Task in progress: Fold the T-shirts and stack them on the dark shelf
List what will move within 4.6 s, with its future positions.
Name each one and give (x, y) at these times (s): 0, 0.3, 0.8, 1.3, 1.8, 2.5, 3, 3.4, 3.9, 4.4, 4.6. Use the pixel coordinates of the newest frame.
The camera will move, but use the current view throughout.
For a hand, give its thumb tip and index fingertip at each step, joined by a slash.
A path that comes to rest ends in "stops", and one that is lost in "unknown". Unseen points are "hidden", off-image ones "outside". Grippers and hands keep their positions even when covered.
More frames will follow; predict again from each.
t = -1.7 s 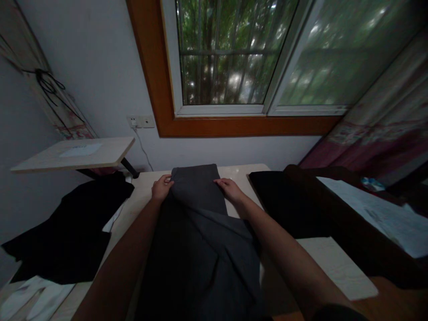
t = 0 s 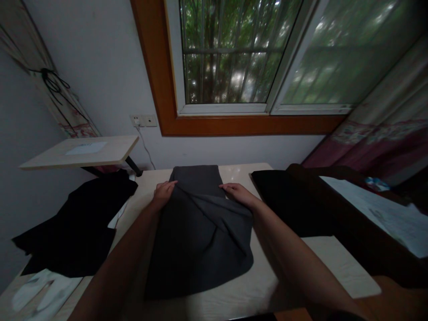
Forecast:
dark gray T-shirt: (199, 232) (199, 225) (199, 225) (197, 225) (194, 223) (197, 228) stops
left hand: (173, 185)/(178, 182) (175, 185)/(178, 179) (174, 210)/(177, 204) (185, 229)/(187, 214) (171, 240)/(176, 230) (164, 245)/(171, 240) unknown
right hand: (222, 187)/(219, 189) (221, 185)/(218, 182) (240, 202)/(237, 194) (209, 228)/(197, 213) (207, 257)/(196, 238) (248, 260)/(239, 257) (246, 263)/(253, 272) (229, 231)/(228, 233) (223, 230)/(224, 229) (224, 240)/(222, 229) (224, 242)/(217, 225)

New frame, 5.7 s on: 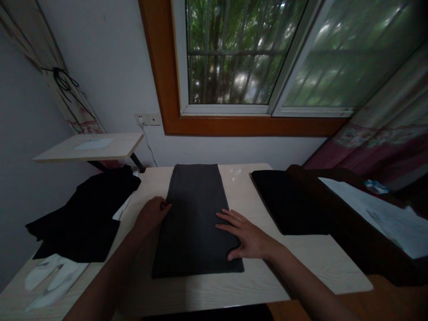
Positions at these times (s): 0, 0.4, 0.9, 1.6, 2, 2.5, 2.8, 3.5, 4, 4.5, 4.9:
dark gray T-shirt: (197, 223) (197, 223) (197, 223) (197, 223) (197, 223) (197, 222) (198, 227) (198, 239) stops
left hand: (170, 205)/(166, 208) (167, 203)/(165, 206) (174, 204)/(179, 196) (177, 190)/(175, 182) (172, 192)/(172, 184) (171, 193)/(169, 189) (171, 197)/(169, 193) (167, 199)/(167, 198) (171, 196)/(170, 198) (169, 194)/(168, 197) (171, 195)/(167, 189)

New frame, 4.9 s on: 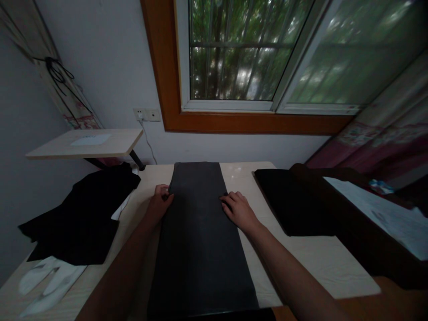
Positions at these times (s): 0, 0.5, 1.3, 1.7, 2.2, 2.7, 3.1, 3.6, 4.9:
dark gray T-shirt: (200, 241) (200, 241) (200, 241) (200, 241) (200, 241) (200, 241) (200, 241) (200, 241) (203, 211)
left hand: (172, 195)/(168, 188) (169, 198)/(170, 192) (172, 203)/(179, 194) (169, 203)/(177, 194) (180, 206)/(185, 196) (163, 201)/(173, 196) (167, 208)/(173, 197) (171, 207)/(180, 204) (171, 212)/(182, 202)
right hand: (224, 204)/(220, 200) (224, 204)/(221, 200) (224, 205)/(221, 200) (224, 205)/(221, 200) (224, 204)/(221, 200) (227, 204)/(222, 199) (236, 206)/(229, 196) (231, 213)/(222, 208) (229, 205)/(223, 199)

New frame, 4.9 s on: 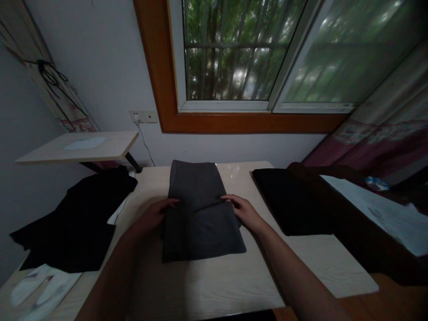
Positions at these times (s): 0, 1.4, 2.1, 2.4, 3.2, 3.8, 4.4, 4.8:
dark gray T-shirt: (201, 213) (197, 204) (197, 207) (198, 221) (197, 220) (197, 220) (199, 243) (200, 243)
left hand: (168, 215)/(180, 204) (171, 201)/(162, 187) (171, 213)/(165, 189) unknown
right hand: (226, 206)/(221, 200) (227, 212)/(222, 205) (227, 213)/(226, 199) (232, 225)/(228, 212) (223, 202)/(223, 187) (225, 202)/(223, 189) (229, 220)/(219, 203) (226, 210)/(221, 203)

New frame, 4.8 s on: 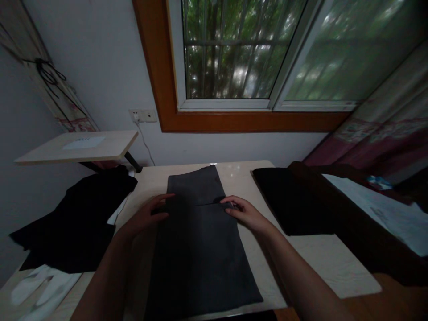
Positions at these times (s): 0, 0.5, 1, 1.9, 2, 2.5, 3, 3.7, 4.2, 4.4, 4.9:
dark gray T-shirt: (200, 243) (199, 227) (197, 215) (196, 209) (196, 209) (196, 211) (196, 211) (196, 209) (195, 202) (193, 193) (194, 191)
left hand: (168, 214)/(172, 196) (160, 184)/(157, 167) (175, 174)/(169, 167) (169, 171)/(166, 165) (170, 171)/(169, 163) (192, 183)/(190, 174) (172, 184)/(171, 175) (168, 212)/(164, 198) (166, 206)/(165, 192) (167, 195)/(166, 184) (166, 203)/(164, 192)
right hand: (227, 210)/(222, 203) (233, 177)/(231, 165) (217, 166)/(219, 160) (216, 164)/(216, 158) (216, 163)/(217, 157) (199, 177)/(199, 169) (211, 175)/(213, 167) (225, 204)/(223, 196) (224, 199)/(227, 200) (222, 190)/(224, 191) (224, 195)/(224, 188)

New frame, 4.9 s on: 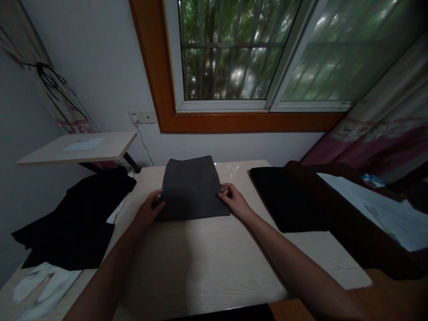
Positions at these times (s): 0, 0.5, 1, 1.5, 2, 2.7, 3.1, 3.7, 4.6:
dark gray T-shirt: (191, 190) (192, 190) (192, 191) (194, 197) (194, 203) stops
left hand: (164, 202)/(162, 191) (164, 213)/(161, 198) (162, 213)/(160, 200) (160, 227)/(160, 229) (156, 215)/(159, 221) (189, 194)/(188, 183) (182, 191)/(180, 181) (169, 195)/(170, 186) (166, 192)/(162, 182)
right hand: (221, 194)/(221, 187) (224, 208)/(224, 192) (230, 208)/(226, 198) (234, 222)/(232, 222) (237, 212)/(231, 212) (195, 191)/(196, 181) (202, 191)/(208, 180) (218, 192)/(217, 181) (225, 188)/(224, 182)

